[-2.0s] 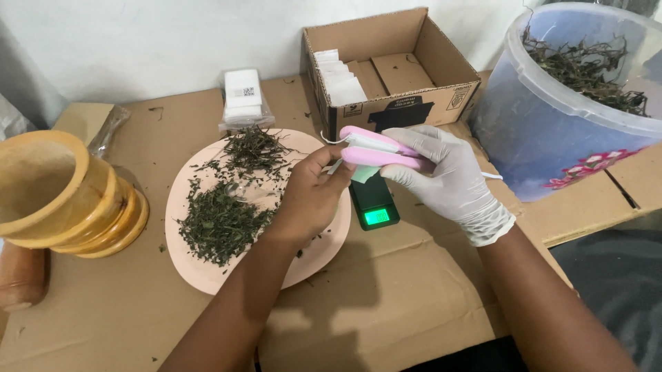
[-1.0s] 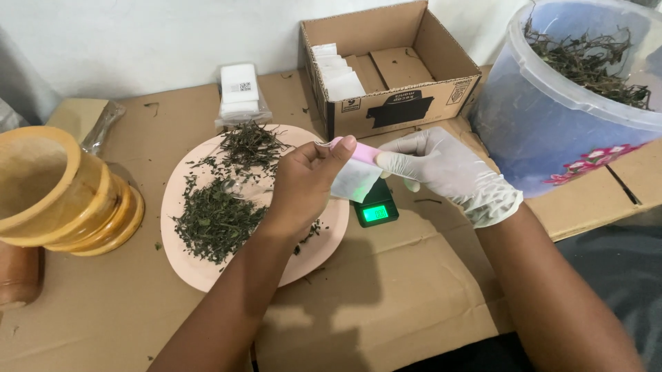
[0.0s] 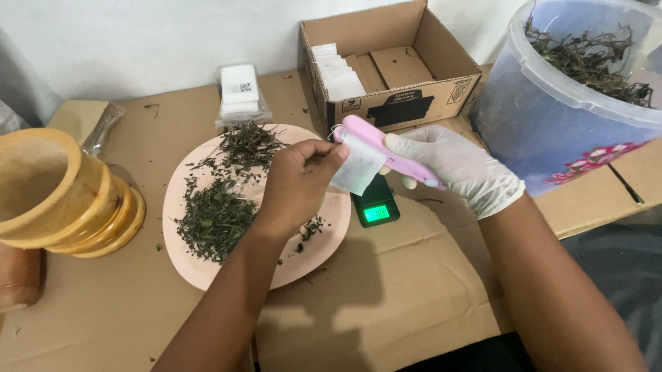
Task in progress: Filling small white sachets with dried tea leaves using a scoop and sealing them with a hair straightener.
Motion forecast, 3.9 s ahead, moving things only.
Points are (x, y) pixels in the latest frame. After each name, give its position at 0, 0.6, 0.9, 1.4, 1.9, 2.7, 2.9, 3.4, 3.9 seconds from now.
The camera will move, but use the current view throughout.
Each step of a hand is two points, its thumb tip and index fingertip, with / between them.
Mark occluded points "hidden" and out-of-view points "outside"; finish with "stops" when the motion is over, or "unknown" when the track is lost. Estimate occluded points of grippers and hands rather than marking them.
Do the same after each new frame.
pink hair straightener: (391, 155) (379, 147) (372, 146) (410, 121) (406, 158) stops
filled white sachet: (358, 168) (357, 168) (356, 168) (343, 143) (333, 137) (346, 109) (348, 77) (349, 72) (344, 77)
left hand: (344, 148)/(344, 155) (350, 147)/(348, 155) (348, 147)/(348, 154) (328, 134)/(331, 139) (312, 126)/(320, 135) (335, 112)/(332, 108) (343, 87)/(340, 88) (329, 67)/(335, 66) (327, 90)/(338, 80)
right hand: (380, 138)/(377, 160) (371, 146)/(370, 149) (367, 155)/(371, 150) (400, 131)/(407, 120) (380, 150)/(387, 116) (356, 128)/(349, 110) (359, 92)/(354, 75) (359, 80)/(350, 81) (362, 66)/(341, 69)

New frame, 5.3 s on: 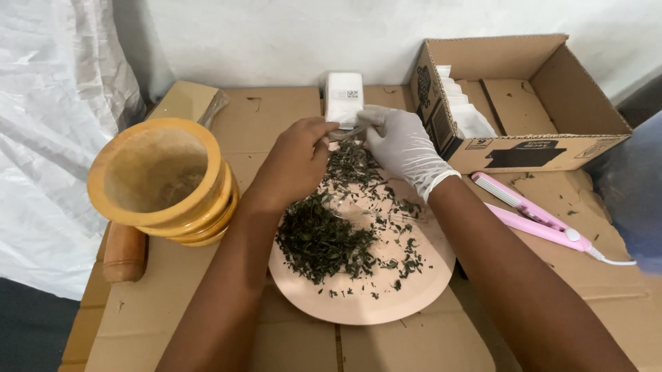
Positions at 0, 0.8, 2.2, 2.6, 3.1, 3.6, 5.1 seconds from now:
plastic pack of white sachets: (344, 101) (357, 119) (322, 138) (326, 142) (329, 146) (329, 149) (316, 145)
left hand: (326, 141)/(338, 125) (303, 100)/(360, 145) (316, 133)/(307, 114) (326, 138)/(312, 118) (331, 141)/(314, 121) (329, 145)/(315, 131) (296, 131)/(306, 134)
right hand: (355, 132)/(353, 124) (387, 133)/(391, 122) (368, 184)/(369, 161) (369, 182)/(369, 163) (368, 180)/(374, 171) (368, 180)/(371, 170) (438, 141)/(433, 150)

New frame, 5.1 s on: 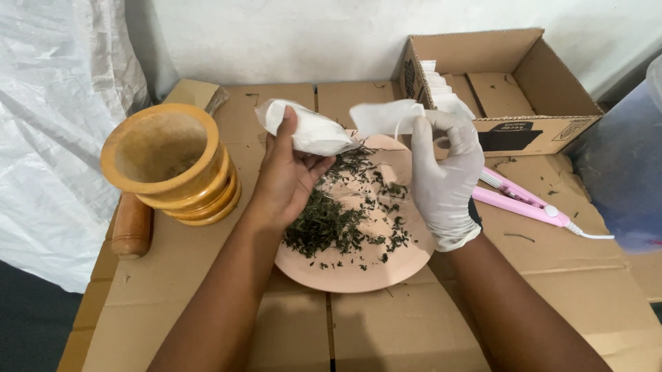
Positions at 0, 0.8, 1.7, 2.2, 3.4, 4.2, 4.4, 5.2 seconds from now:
plastic pack of white sachets: (307, 128) (326, 137) (342, 100) (330, 97) (340, 98) stops
empty white sachet: (386, 118) hidden (296, 104) (300, 127) (351, 178) (335, 186) (339, 195) (329, 189)
left hand: (286, 110)/(298, 119) (307, 114)/(315, 112) (338, 132)/(317, 99) (323, 135)/(306, 108) (342, 192)/(329, 148) (352, 214)/(338, 152) (336, 195)/(342, 183) (322, 191)/(327, 185)
right hand: (416, 116)/(411, 125) (356, 143)/(348, 139) (363, 140)/(372, 111) (344, 103)/(344, 83) (346, 177)/(345, 166) (345, 189)/(348, 176) (344, 197)/(347, 184) (355, 189)/(352, 172)

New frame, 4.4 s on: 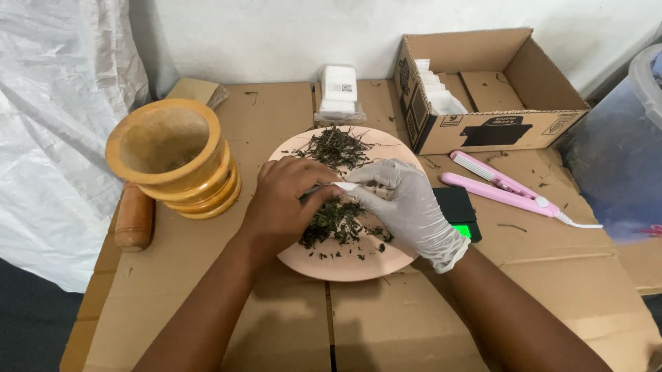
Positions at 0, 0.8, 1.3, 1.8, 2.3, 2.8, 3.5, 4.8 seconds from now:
empty white sachet: (337, 187) (327, 181) (327, 178) (322, 194) (304, 174) (304, 173) (309, 179) (320, 189)
clear plastic spoon: hidden hidden hidden hidden (370, 191) (369, 155) (351, 169) (343, 177)
left hand: (334, 187)/(340, 175) (321, 183)/(326, 178) (322, 186)/(329, 177) (346, 225)/(340, 168) (327, 196)/(316, 147) (327, 195)/(314, 146) (327, 201)/(323, 151) (337, 208)/(340, 155)
right hand: (342, 188)/(345, 176) (353, 180)/(350, 163) (345, 189)/(336, 176) (348, 192)/(335, 187) (368, 199)/(366, 188) (391, 159)/(391, 155) (379, 168)/(366, 171) (367, 183)/(343, 182)

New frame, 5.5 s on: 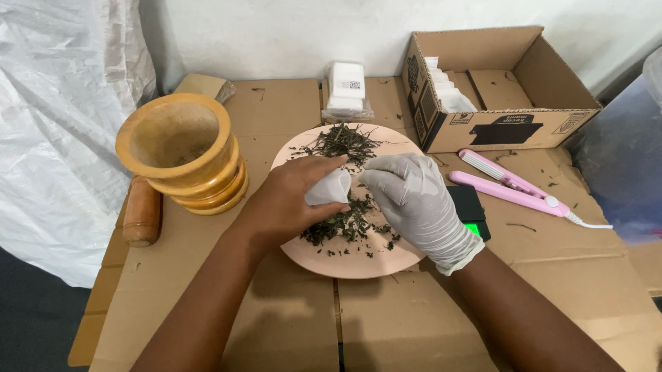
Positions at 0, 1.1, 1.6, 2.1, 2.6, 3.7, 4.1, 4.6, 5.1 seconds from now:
empty white sachet: (328, 187) (295, 174) (288, 172) (294, 181) (299, 179) (304, 184) (300, 179) (299, 178) (306, 187)
clear plastic spoon: (357, 177) (380, 152) (358, 182) (382, 167) (369, 170) (365, 173) (375, 165) (371, 170) (368, 179)
left hand: (341, 210)/(347, 159) (321, 193)/(308, 147) (313, 189)/(296, 145) (314, 201)/(299, 156) (320, 199)/(306, 150) (323, 205)/(311, 152) (323, 205)/(308, 145) (322, 204)/(307, 146) (325, 208)/(314, 154)
right hand: (372, 177)/(365, 182) (407, 156)/(417, 129) (389, 171)/(387, 161) (419, 148)/(415, 140) (392, 155)/(386, 149) (389, 162)/(385, 156) (404, 149)/(397, 142) (390, 159)/(388, 149) (392, 161)/(390, 156)

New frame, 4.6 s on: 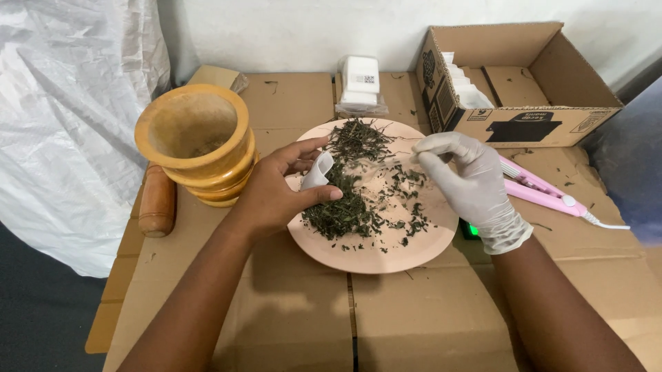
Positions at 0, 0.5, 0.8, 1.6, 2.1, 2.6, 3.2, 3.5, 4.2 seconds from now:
empty white sachet: (317, 173) (323, 181) (322, 179) (322, 177) (315, 169) (311, 160) stops
clear plastic spoon: (389, 165) (385, 175) (377, 175) (394, 159) (384, 171) (403, 172) (427, 175) stops
left hand: (340, 199)/(325, 140) (342, 203)/(332, 148) (344, 197)/(331, 142) (348, 203)/(333, 139) (336, 191)/(319, 133) (334, 175)/(310, 128) stops
right hand: (408, 155)/(407, 144) (410, 157)/(408, 152) (407, 156)/(402, 152) (437, 141)/(431, 133) (410, 160)/(413, 149) (351, 186)/(347, 174) (347, 178)/(346, 174) (357, 168)/(354, 165) (337, 181)/(336, 175)

